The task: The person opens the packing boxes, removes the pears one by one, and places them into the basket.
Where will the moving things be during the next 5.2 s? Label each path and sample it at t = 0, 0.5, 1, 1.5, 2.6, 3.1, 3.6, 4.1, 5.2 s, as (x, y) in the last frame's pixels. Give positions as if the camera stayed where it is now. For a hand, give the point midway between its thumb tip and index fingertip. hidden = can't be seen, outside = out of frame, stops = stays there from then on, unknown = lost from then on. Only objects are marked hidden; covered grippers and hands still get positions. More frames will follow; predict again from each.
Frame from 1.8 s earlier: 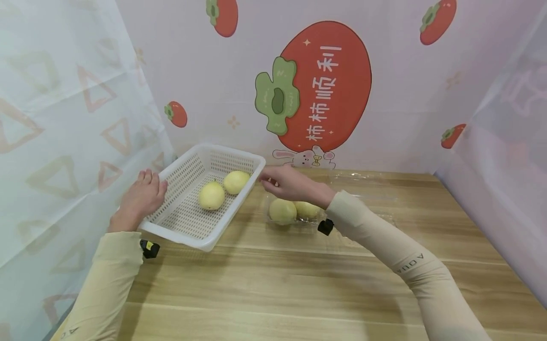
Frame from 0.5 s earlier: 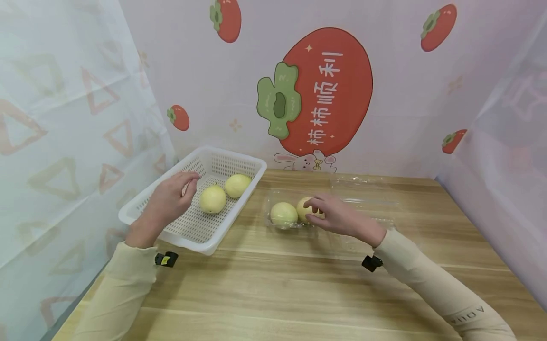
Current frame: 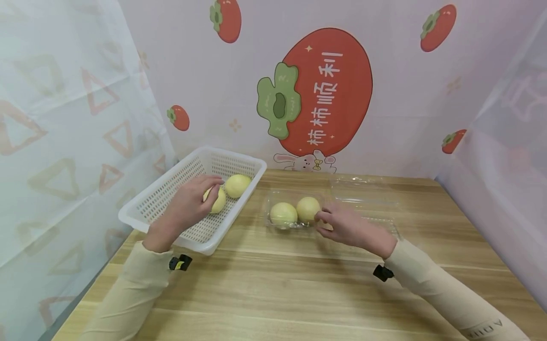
left hand: (215, 187) (242, 201) (265, 212) (268, 214) (269, 213) (266, 214) (269, 215) (266, 216) (265, 218)
right hand: (313, 229) (315, 230) (315, 231) (314, 231) (304, 228) (303, 227) (300, 228) (300, 231) (304, 222)

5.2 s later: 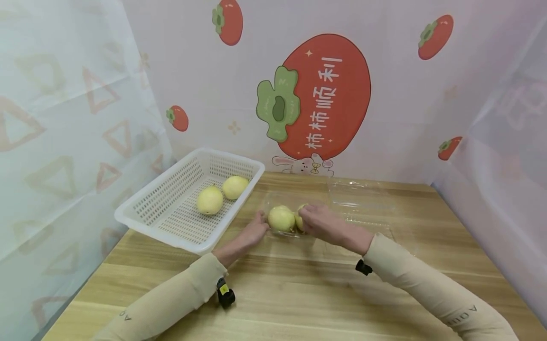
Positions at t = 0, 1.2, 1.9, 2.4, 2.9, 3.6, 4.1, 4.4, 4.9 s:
left hand: (263, 220) (263, 221) (263, 223) (263, 220) (269, 216) (266, 197) (242, 186) (225, 179) (194, 173)
right hand: (301, 224) (307, 185) (302, 168) (299, 180) (296, 199) (291, 217) (288, 219) stops

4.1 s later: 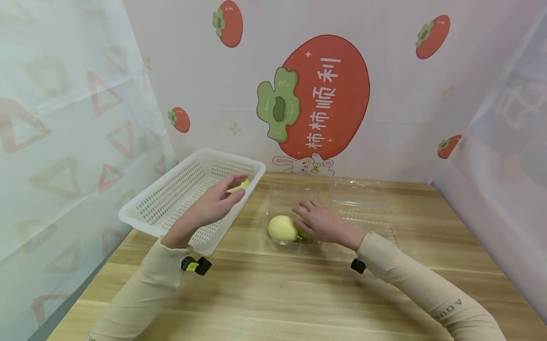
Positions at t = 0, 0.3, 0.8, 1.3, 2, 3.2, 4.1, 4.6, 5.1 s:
yellow pear: (306, 227) (306, 227) (306, 227) (306, 225) (306, 225) (305, 221) (283, 198) (258, 190) (234, 182)
left hand: (243, 185) (227, 178) (196, 172) (164, 165) (145, 174) (147, 182) stops
right hand: (289, 218) (291, 219) (291, 221) (294, 226) (290, 233) (293, 226) (269, 200) (246, 192) (220, 182)

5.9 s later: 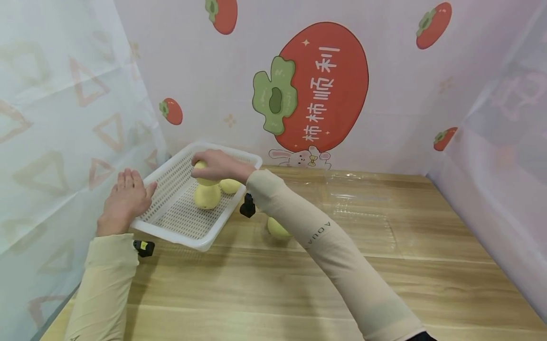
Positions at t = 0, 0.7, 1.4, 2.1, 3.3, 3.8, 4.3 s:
yellow pear: (205, 173) (185, 176) (180, 194) (185, 202) stops
right hand: (187, 170) (166, 170) (158, 194) (163, 195) (205, 180) (235, 189) (245, 195)

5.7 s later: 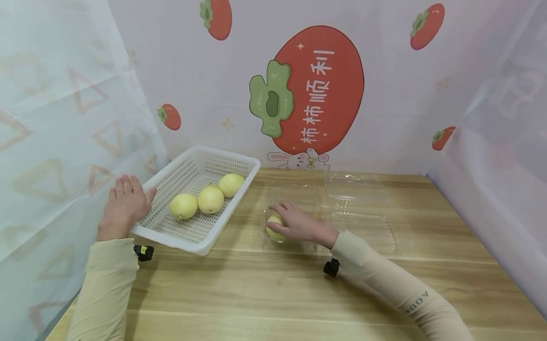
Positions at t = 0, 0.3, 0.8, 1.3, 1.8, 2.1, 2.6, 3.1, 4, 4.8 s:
yellow pear: (278, 227) (277, 228) (276, 226) (276, 226) (276, 215) (267, 200) (248, 192) (225, 194) (202, 198) (193, 210)
right hand: (263, 216) (263, 218) (260, 222) (261, 222) (260, 209) (251, 197) (233, 188) (208, 187) (185, 192) (174, 205)

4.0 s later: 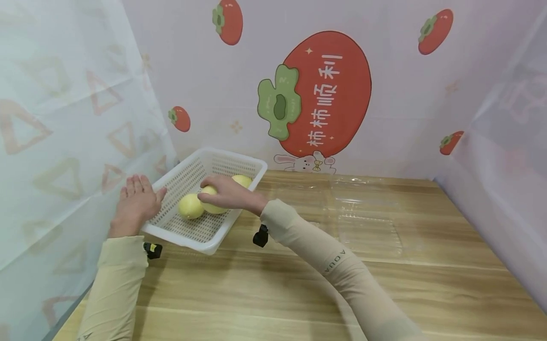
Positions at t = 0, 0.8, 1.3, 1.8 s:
yellow pear: (211, 199) (202, 210) (199, 213) (200, 221)
right hand: (194, 193) (182, 205) (178, 211) (178, 220)

